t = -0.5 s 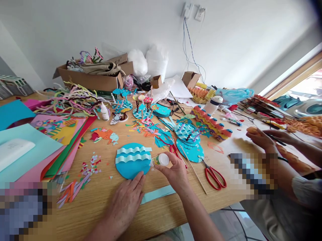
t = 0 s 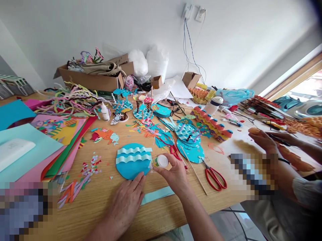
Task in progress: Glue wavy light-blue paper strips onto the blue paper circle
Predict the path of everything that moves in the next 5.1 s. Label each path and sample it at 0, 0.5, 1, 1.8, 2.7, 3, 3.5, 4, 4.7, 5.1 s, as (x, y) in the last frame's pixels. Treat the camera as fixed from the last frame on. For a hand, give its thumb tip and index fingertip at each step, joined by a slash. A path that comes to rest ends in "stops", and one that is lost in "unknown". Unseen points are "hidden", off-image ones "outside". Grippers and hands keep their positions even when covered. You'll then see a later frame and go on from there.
small glue bottle with yellow label: (160, 161) (160, 161) (170, 157) (156, 156) (148, 160) (145, 163) stops
left hand: (140, 188)/(146, 179) (139, 189)/(146, 178) (135, 194)/(143, 181) (119, 196)/(129, 184) (123, 194)/(132, 182) (124, 193)/(133, 182) stops
right hand: (154, 164)/(157, 161) (154, 164)/(157, 161) (169, 158)/(170, 153) (159, 156)/(159, 152) (142, 167)/(146, 158) (139, 168)/(142, 162) (137, 168)/(140, 163) stops

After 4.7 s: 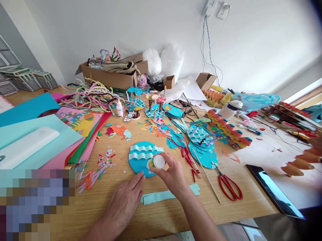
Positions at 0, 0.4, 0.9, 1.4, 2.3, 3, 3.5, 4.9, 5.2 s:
small glue bottle with yellow label: (156, 162) (157, 162) (156, 161) (160, 161) (168, 161) (166, 161) (166, 161) (147, 161) (146, 162)
right hand: (151, 164)/(154, 162) (151, 165)/(153, 161) (151, 165)/(153, 161) (153, 165)/(156, 160) (160, 165)/(164, 159) (160, 164)/(163, 160) (159, 164)/(163, 160) (141, 166)/(145, 160) (140, 165)/(144, 162)

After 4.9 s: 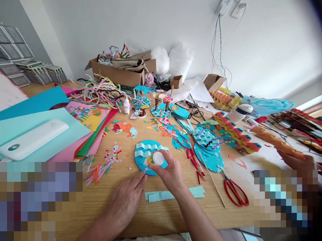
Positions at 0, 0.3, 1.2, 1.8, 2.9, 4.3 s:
small glue bottle with yellow label: (154, 159) (154, 161) (155, 160) (155, 160) (149, 158) (165, 153)
left hand: (139, 186)/(147, 178) (138, 186)/(147, 178) (139, 186)/(147, 178) (139, 187)/(148, 178) (139, 186)/(147, 178) (143, 191)/(154, 184)
right hand: (148, 164)/(152, 159) (148, 163)/(151, 160) (149, 164)/(153, 160) (150, 164)/(153, 159) (142, 163)/(145, 158) (169, 153)/(169, 151)

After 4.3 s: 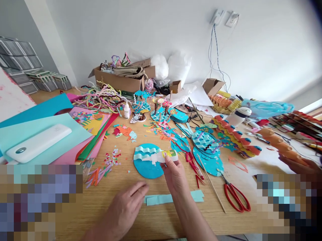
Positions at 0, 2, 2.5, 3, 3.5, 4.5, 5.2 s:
small glue bottle with yellow label: (164, 157) (149, 116) stops
light-blue paper strip: (171, 198) (177, 196) (172, 196) (176, 188) (170, 190) (152, 160) (152, 161)
left hand: (141, 193)/(151, 186) (148, 114)/(144, 112) (168, 181)/(169, 182) (164, 186)/(162, 187) (157, 186)/(151, 190) (123, 174)/(134, 168) (123, 174)/(136, 166)
right hand: (166, 156)/(166, 154) (193, 193)/(188, 190) (183, 195)/(183, 199) (187, 189)/(189, 201) (176, 193)/(169, 187) (159, 160)/(155, 160) (161, 160)/(155, 160)

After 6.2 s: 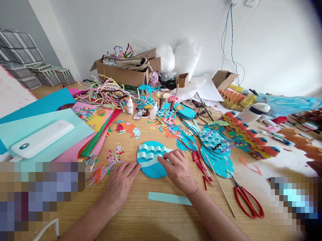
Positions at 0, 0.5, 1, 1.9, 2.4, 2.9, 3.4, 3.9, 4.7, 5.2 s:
left hand: (128, 173)/(140, 165) (129, 173)/(140, 166) (130, 173)/(140, 166) (129, 173)/(140, 166) (128, 173)/(141, 165) (153, 165)/(162, 153) (151, 160)/(160, 154) (153, 160)/(162, 155) stops
right hand: (163, 160)/(158, 159) (162, 160)/(157, 158) (162, 160)/(157, 159) (161, 160)/(157, 159) (162, 160)/(158, 159) (160, 160)/(161, 164) (185, 165)/(182, 167) (176, 169)/(173, 162) (176, 167)/(176, 167) (178, 170)/(175, 166)

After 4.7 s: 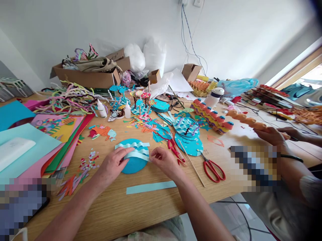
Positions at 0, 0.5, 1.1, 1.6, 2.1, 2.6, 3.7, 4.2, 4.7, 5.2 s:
left hand: (127, 157)/(135, 150) (127, 158)/(137, 151) (129, 160)/(138, 154) (133, 177)/(146, 172) (134, 175)/(146, 168) (136, 173)/(147, 163) (138, 171)/(147, 162) stops

